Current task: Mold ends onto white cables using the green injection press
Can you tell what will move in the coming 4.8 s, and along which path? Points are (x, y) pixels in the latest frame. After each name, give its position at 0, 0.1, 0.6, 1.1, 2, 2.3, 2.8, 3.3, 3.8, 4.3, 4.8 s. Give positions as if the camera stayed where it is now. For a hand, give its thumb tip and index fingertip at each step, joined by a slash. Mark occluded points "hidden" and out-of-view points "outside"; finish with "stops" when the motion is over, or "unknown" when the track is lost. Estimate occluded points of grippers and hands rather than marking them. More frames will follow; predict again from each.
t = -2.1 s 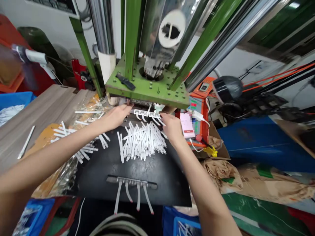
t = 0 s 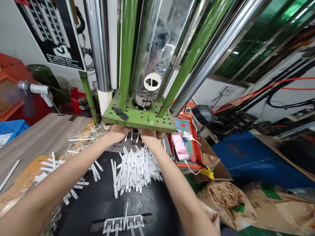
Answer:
slotted metal fixture bar: (123, 223) (123, 223) (123, 223) (123, 223) (123, 223) (120, 222) (129, 222) (137, 221) (126, 221) stops
white plastic runner: (124, 222) (124, 222) (124, 222) (124, 222) (124, 222) (123, 220) (180, 196) hidden hidden hidden hidden
right hand: (139, 125)/(137, 118) (138, 125)/(136, 118) (169, 233)/(164, 212) outside/(163, 217) outside/(157, 221) (141, 219)/(132, 223) (194, 194)/(188, 185) (170, 230)/(165, 217) (159, 173)/(156, 177) (144, 166)/(145, 166) (129, 177)/(131, 164)

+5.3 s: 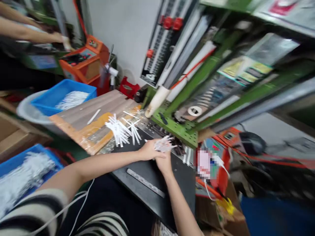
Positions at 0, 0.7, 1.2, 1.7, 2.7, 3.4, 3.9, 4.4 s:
bundle of molded white cables: (163, 144) outside (16, 180) stops
short white cable: hidden hidden hidden hidden (174, 175) (154, 197) stops
short white cable: hidden hidden hidden hidden hidden (140, 171) (144, 186) (143, 184)
short white cable: hidden hidden hidden hidden hidden (129, 140) (129, 140) (137, 141)
left hand: (166, 157)/(167, 144) outside/(3, 148) unknown
right hand: (153, 150)/(153, 142) (99, 157)/(94, 148) (137, 171)/(137, 165) (140, 147)/(138, 145) (158, 176)/(156, 176) (152, 188)/(147, 183) (152, 177)/(143, 174) (146, 149)/(143, 147)

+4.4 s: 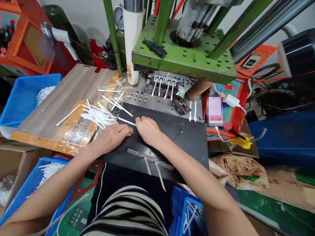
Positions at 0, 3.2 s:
slotted metal fixture bar: (150, 159) (116, 140)
slotted metal fixture bar: (165, 81) (160, 156)
white plastic runner: (166, 79) (161, 154)
set of four white cables: (163, 90) (164, 165)
short white cable: (160, 176) (117, 156)
short white cable: (148, 166) (109, 154)
left hand: (129, 133)/(130, 134) (94, 133)/(100, 132)
right hand: (143, 126)/(138, 124) (186, 158)/(171, 150)

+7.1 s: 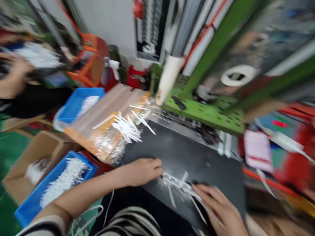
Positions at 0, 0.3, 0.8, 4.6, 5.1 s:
slotted metal fixture bar: (178, 185) (177, 183) (169, 178) (172, 181) (172, 181)
white plastic runner: (180, 183) (178, 161) hidden hidden hidden
brown paper scrap sack: outside outside outside (223, 223) (234, 229)
set of four white cables: (182, 200) (180, 196) (163, 186) (172, 151) (172, 151)
left hand: (156, 175)/(156, 176) (154, 169)/(156, 174) (149, 175)/(159, 167) unknown

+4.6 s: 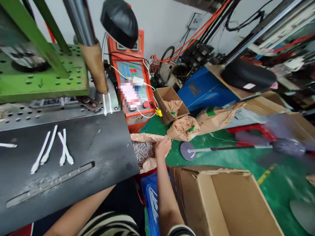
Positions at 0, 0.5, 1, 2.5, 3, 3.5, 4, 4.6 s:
brown paper scrap sack: (147, 151) (148, 148) (110, 157) stops
short white cable: hidden hidden hidden (42, 203) (45, 197) stops
short white cable: hidden hidden hidden (3, 208) (16, 210) stops
short white cable: hidden hidden hidden hidden hidden hidden (11, 158) (75, 175)
short white cable: hidden hidden hidden hidden hidden hidden outside (18, 198)
right hand: (157, 140)/(162, 136) (154, 133)/(157, 131) (121, 134)/(124, 126) (56, 183)/(47, 188) (34, 171)/(24, 164) (26, 141)/(40, 140) (34, 157)/(31, 159) (66, 178)/(59, 183)

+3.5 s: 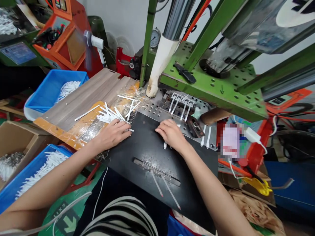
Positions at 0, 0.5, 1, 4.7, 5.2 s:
short white cable: (171, 193) (171, 193) (171, 193) hidden (186, 109)
short white cable: (157, 184) (157, 184) (157, 184) hidden (177, 105)
short white cable: hidden (144, 134) (181, 187) hidden (188, 112)
short white cable: hidden (111, 141) (145, 167) hidden (170, 103)
left hand: (128, 132)/(128, 134) (121, 129)/(126, 122) (145, 167)/(149, 168) unknown
right hand: (153, 129)/(155, 131) (155, 144)/(150, 143) (169, 180)/(167, 180) unknown

